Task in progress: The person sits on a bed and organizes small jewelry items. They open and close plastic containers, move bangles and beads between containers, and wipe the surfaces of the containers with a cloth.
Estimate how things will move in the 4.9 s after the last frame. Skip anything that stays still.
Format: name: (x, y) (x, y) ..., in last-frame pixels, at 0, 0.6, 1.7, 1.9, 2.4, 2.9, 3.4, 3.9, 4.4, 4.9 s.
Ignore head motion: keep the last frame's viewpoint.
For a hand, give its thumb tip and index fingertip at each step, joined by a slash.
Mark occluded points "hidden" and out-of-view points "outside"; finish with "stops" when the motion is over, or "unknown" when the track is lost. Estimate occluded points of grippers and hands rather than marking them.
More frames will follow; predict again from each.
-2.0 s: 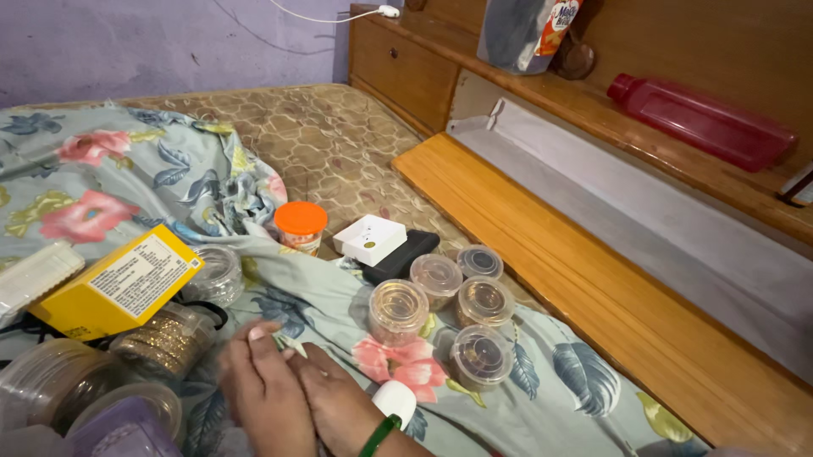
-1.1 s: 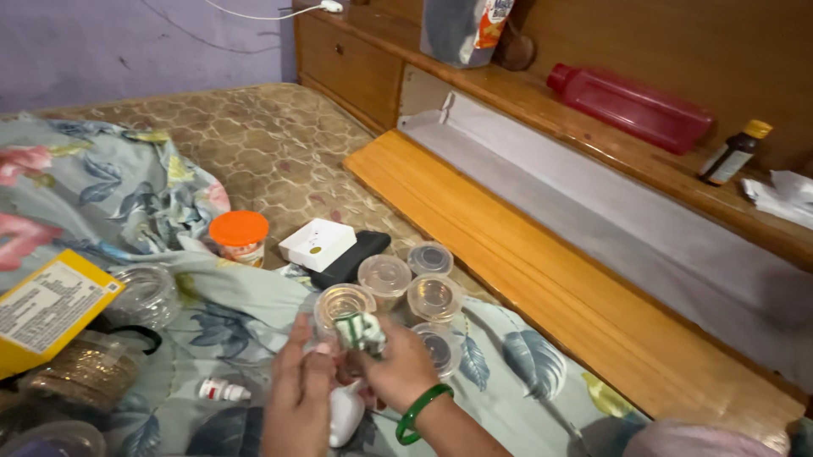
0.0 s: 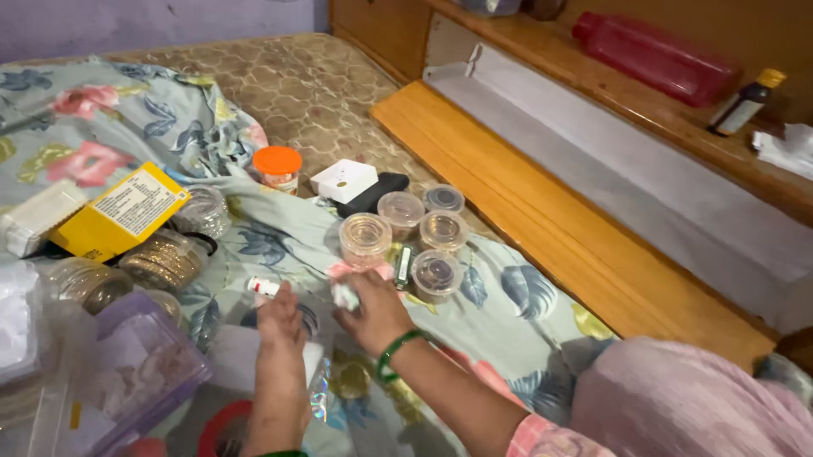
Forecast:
pale green wiping cloth: (344, 297) (317, 278) (429, 263) (452, 260) (519, 143) (443, 271) (413, 293) (389, 373) (385, 369) (379, 364)
white rounded earbud case: hidden hidden (480, 239) (537, 251) (713, 224) (547, 243) (434, 256) (384, 350) (386, 387) (386, 387)
flat white card in clear sleeve: (248, 359) (248, 359) (248, 359) (248, 359) (248, 359) (248, 359) (248, 359) (248, 359) (248, 359) (276, 364)
left hand: (265, 299)/(286, 281) (301, 264)/(329, 252) (429, 193)/(432, 217) (462, 154)/(432, 161) (673, 161)/(574, 102) (529, 111)/(478, 114) (293, 156)/(347, 171) (178, 289)/(262, 281) (113, 323)/(207, 305) (122, 357)/(220, 332)
right hand: (335, 314)/(337, 281) (330, 243)/(311, 219) (436, 183)/(404, 188) (470, 156)/(442, 170) (528, 115)/(507, 128) (450, 191)/(412, 197) (410, 223)/(377, 221) (396, 335)/(389, 344) (291, 396)/(278, 356) (324, 419)/(307, 375)

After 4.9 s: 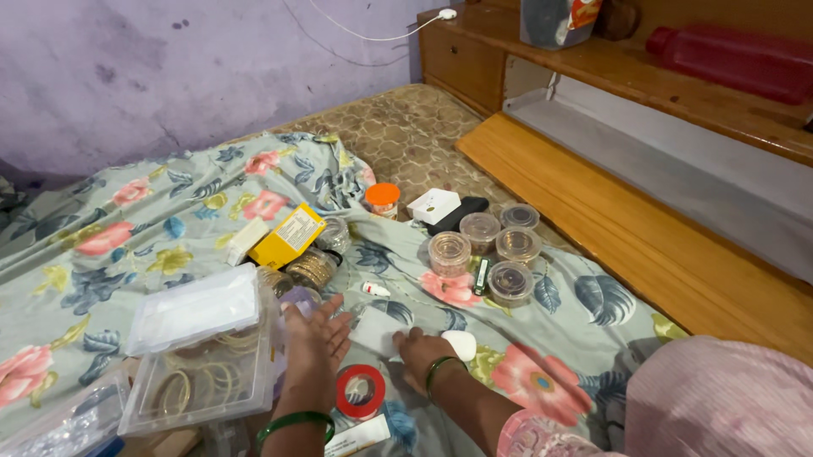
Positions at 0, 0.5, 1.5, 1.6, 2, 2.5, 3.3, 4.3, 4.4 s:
pale green wiping cloth: (458, 336) (450, 327) (501, 275) (501, 275) (477, 310) (453, 344) (392, 349) (370, 290) (390, 283)
flat white card in clear sleeve: (379, 331) (416, 292) (486, 268) (481, 267) (486, 295) (551, 329) stops
red tape roll: (360, 390) (360, 390) (360, 390) (360, 390) (360, 390) (360, 390) (366, 382) (379, 326) (385, 311)
left hand: (289, 304)/(342, 297) (377, 279)/(402, 290) (466, 257)/(472, 253) (455, 260)/(462, 253) (443, 267)/(449, 280) (402, 296)/(413, 301) (355, 384)/(333, 379) (365, 314)/(350, 314) (374, 310)/(355, 304)
right hand: (414, 374)/(401, 340) (436, 310)/(431, 306) (494, 227)/(481, 225) (485, 241)/(475, 238) (495, 305)/(496, 283) (466, 312)/(449, 302) (405, 362)/(394, 339) (387, 315)/(382, 298) (389, 307)/(394, 296)

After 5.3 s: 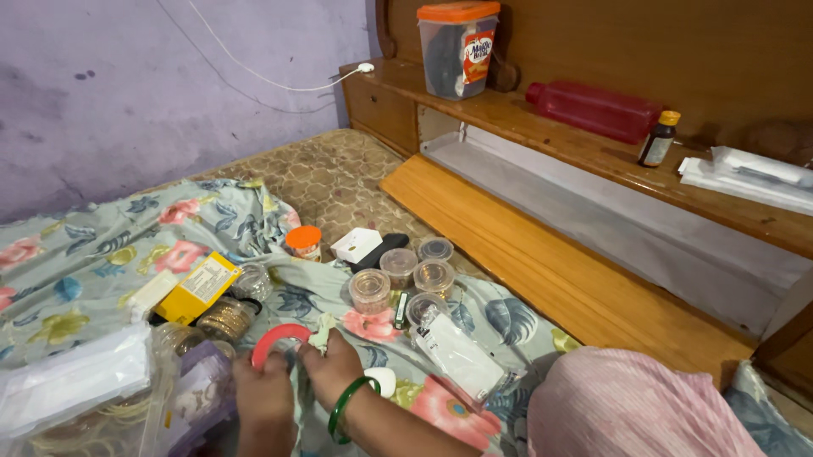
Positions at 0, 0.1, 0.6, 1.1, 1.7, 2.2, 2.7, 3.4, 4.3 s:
pale green wiping cloth: (323, 333) (321, 324) (295, 344) (285, 338) (286, 350) (356, 326) (348, 322) (363, 392) (171, 353)
red tape roll: (283, 347) (285, 343) hidden hidden (257, 358) (311, 331) (337, 326) (362, 347) (332, 329)
thick white plastic-wrapped packet: (76, 378) (76, 378) (76, 378) (76, 378) (76, 378) (76, 378) (76, 378) (76, 378) (69, 360)
left hand: (273, 351)/(257, 345) (275, 348)/(253, 339) (276, 323)/(296, 322) (250, 332)/(272, 324) (223, 320)/(263, 323) (284, 331)/(290, 329) (329, 327)/(321, 310) (305, 340)/(314, 338) (65, 371)/outside
right hand: (303, 343)/(311, 339) (303, 342)/(319, 331) (285, 332)/(281, 318) (286, 334)/(276, 338) (272, 377)/(266, 339) (328, 337)/(337, 332) (348, 321)/(348, 306) (364, 352)/(371, 359) (144, 348)/(166, 337)

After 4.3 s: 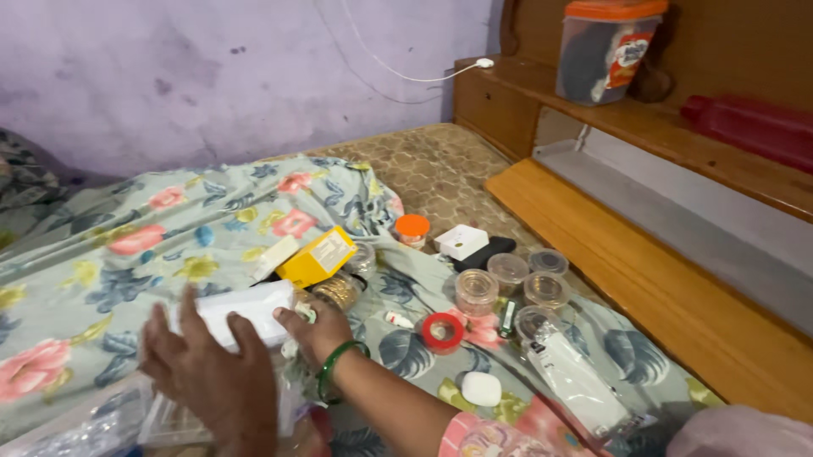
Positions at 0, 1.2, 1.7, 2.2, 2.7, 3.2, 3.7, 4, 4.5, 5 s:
pale green wiping cloth: (300, 324) (379, 284) (369, 295) (359, 306) (384, 333) (378, 308) (372, 277) (423, 271) (387, 265) (351, 295)
thick white plastic-wrapped packet: (235, 315) (327, 299) (379, 301) (377, 332) (375, 354) (368, 326) (369, 336) (358, 312) (350, 324) (335, 288)
left hand: (235, 325)/(190, 298) (301, 301)/(301, 293) (319, 293)/(323, 288) (349, 318)/(332, 306) (359, 314)/(353, 295) (324, 285)/(316, 276) (348, 284)/(328, 287) (316, 288)/(303, 299) (305, 292)/(288, 297) (317, 276)/(342, 267)
right hand: (282, 315)/(295, 307) (397, 253)/(390, 246) (341, 269)/(334, 248) (358, 261)/(344, 272) (370, 271)/(350, 278) (383, 277)/(374, 294) (384, 264)/(389, 283) (405, 260)/(398, 264) (368, 256)/(360, 252) (347, 280)/(335, 259)

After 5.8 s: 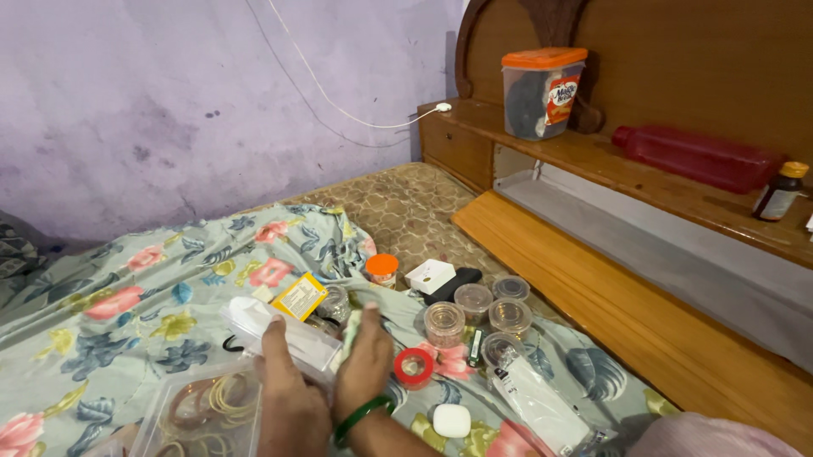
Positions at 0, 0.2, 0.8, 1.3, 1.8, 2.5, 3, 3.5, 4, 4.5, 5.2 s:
pale green wiping cloth: (351, 333) (370, 325) (395, 378) (430, 336) (414, 348) (385, 369) (346, 318) (357, 310) (363, 321) (375, 342) (424, 351)
thick white plastic-wrapped packet: (292, 340) (301, 333) (359, 329) (398, 320) (403, 308) stops
small white dropper bottle: hidden hidden hidden (371, 354) (367, 359) (360, 367) (333, 336) (347, 356) hidden hidden (405, 339)
left hand: (313, 357)/(282, 307) (283, 313)/(285, 311) (309, 322)/(324, 332) (303, 330)/(323, 336) (297, 340)/(326, 341) (345, 360)/(347, 350) (331, 343)/(342, 341) (356, 371)/(350, 344) (345, 334)/(343, 323) (360, 332)/(359, 334) (410, 338)/(409, 335)
right hand: (377, 308)/(342, 337) (400, 296)/(357, 324) (389, 337)/(408, 335) (414, 336)/(430, 333) (383, 387)/(352, 362) (364, 353)/(356, 356) (347, 332)/(349, 308) (356, 320)/(357, 314) (353, 317)/(345, 314) (355, 359)/(361, 319) (416, 330)/(403, 325)

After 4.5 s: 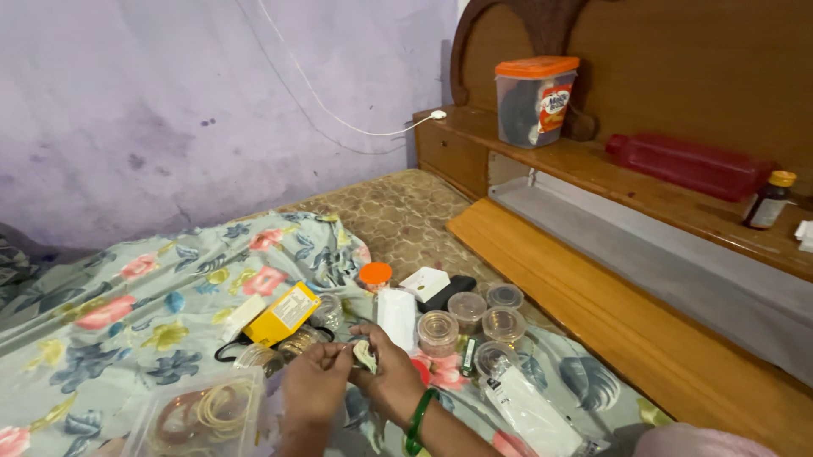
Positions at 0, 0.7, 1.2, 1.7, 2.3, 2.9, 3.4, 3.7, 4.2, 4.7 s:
pale green wiping cloth: (365, 355) (414, 364) (403, 369) (450, 393) hidden hidden outside outside (358, 433) (416, 397)
small white dropper bottle: hidden (394, 352) (377, 364) (407, 380) (436, 396) (436, 396) (436, 396) (436, 396) (436, 396) hidden
left hand: (350, 345)/(350, 347) (399, 351)/(398, 348) (384, 355)/(380, 348) (372, 395)/(381, 387) (333, 442)/(341, 435) outside outside outside outside (372, 435)/(374, 415)
right hand: (345, 372)/(351, 332) (406, 342)/(394, 337) (387, 388)/(389, 369) (445, 399)/(450, 389) outside outside outside outside (346, 443)/(365, 446) (431, 403)/(414, 385)

